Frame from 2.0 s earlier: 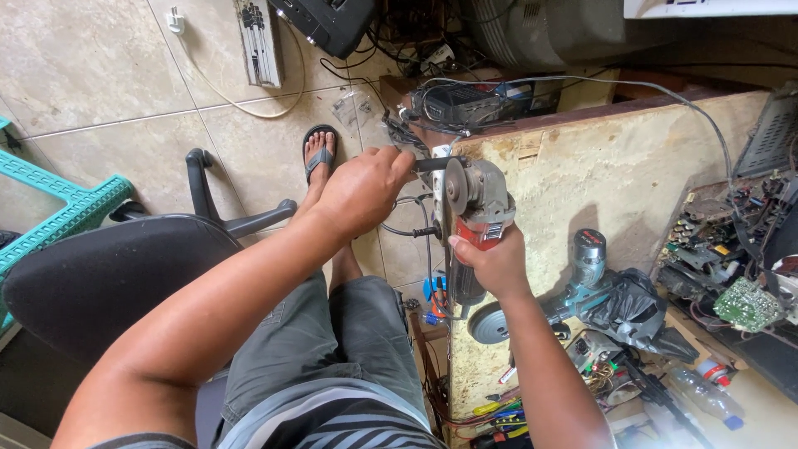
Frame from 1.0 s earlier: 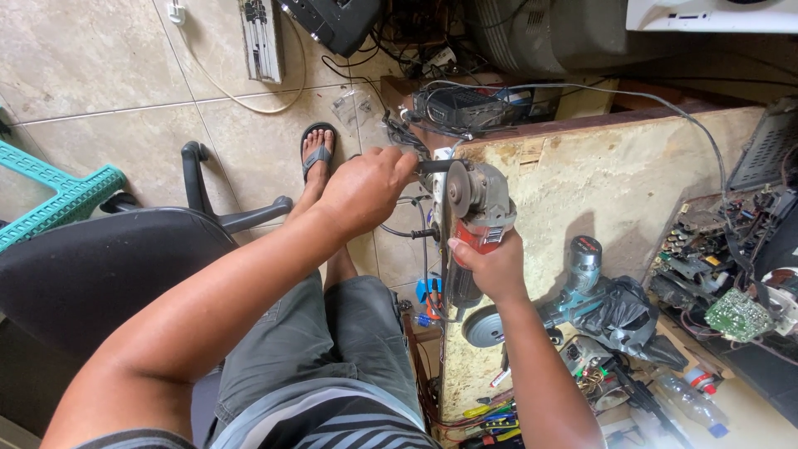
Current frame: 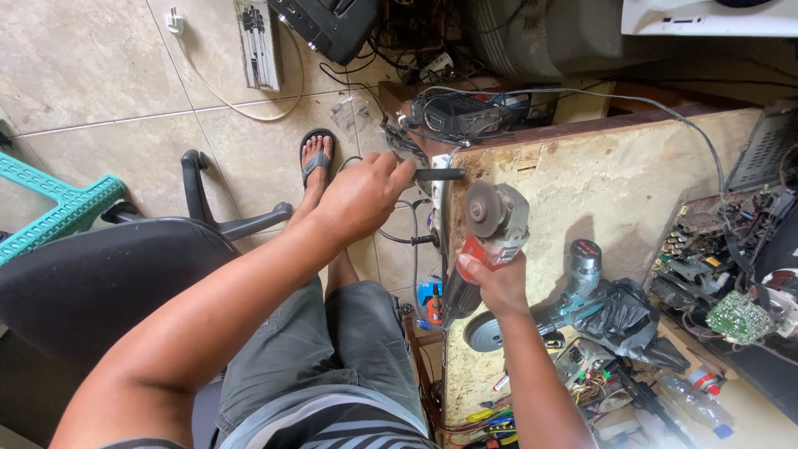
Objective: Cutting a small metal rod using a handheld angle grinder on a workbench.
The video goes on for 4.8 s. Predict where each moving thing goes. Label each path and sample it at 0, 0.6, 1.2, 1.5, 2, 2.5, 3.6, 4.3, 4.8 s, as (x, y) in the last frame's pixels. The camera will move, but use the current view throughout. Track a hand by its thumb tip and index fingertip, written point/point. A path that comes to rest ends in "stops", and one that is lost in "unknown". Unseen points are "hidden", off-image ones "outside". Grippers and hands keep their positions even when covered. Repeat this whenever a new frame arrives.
left hand: (401, 182)/(403, 174) (405, 189)/(405, 176) (414, 183)/(409, 175) (412, 181)/(409, 174) (412, 180)/(411, 172) (412, 180)/(411, 171) (415, 175)/(409, 172) (418, 177)/(409, 174) (422, 177)/(406, 179)
right hand: (457, 259)/(471, 240) (453, 263)/(472, 237) (454, 253)/(477, 227) stops

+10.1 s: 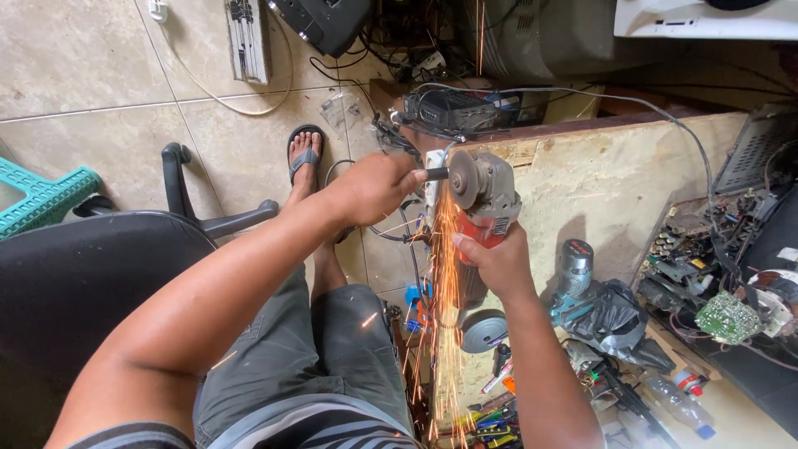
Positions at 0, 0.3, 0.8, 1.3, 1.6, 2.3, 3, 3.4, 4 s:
left hand: (422, 171)/(411, 185) (423, 170)/(413, 189) (423, 189)/(414, 176) (420, 178)/(412, 174) (419, 179)/(414, 174) (422, 177)/(418, 175) (426, 178)/(414, 179) (429, 172)/(418, 180) (432, 170)/(421, 180)

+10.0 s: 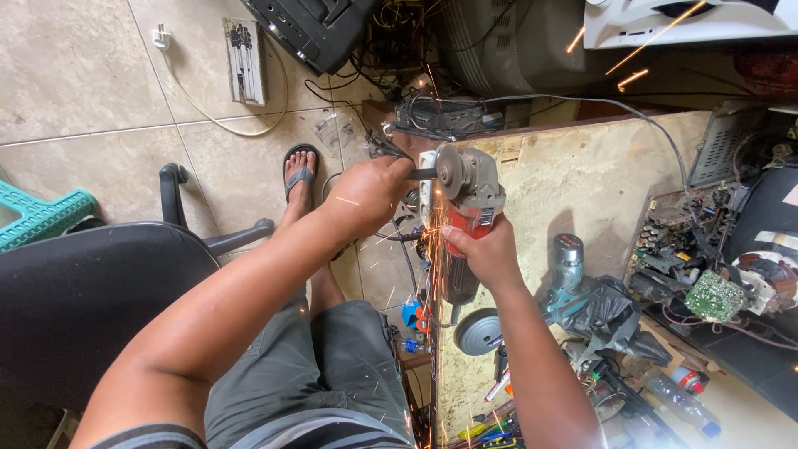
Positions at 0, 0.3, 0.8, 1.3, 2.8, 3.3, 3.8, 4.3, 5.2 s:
left hand: (408, 181)/(405, 179) (409, 182)/(404, 182) (414, 180)/(403, 183) (417, 180)/(404, 188) (413, 177)/(404, 177) (414, 174)/(403, 177) (415, 175)/(400, 180) (417, 173)/(404, 183) (424, 173)/(414, 191)

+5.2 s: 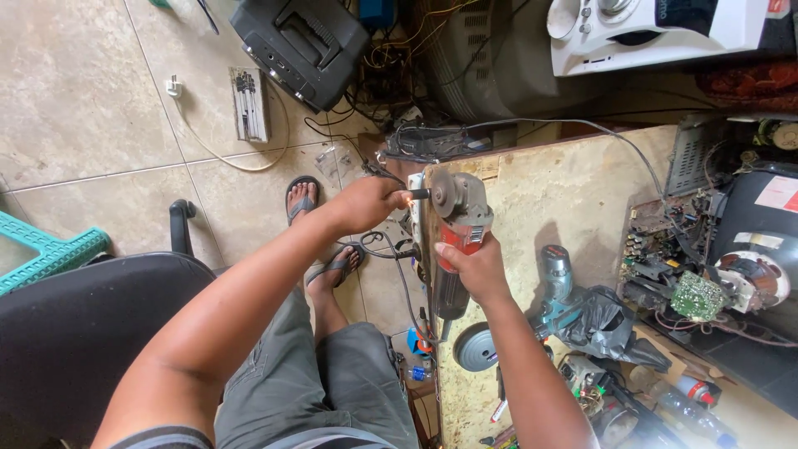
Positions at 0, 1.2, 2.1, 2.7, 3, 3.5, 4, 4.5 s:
left hand: (410, 192)/(403, 210) (404, 203)/(395, 202) (403, 203)/(394, 202) (402, 199)/(394, 203) (403, 198)/(392, 201) (398, 200)/(388, 202) (399, 211)/(389, 204) (399, 204)/(389, 211)

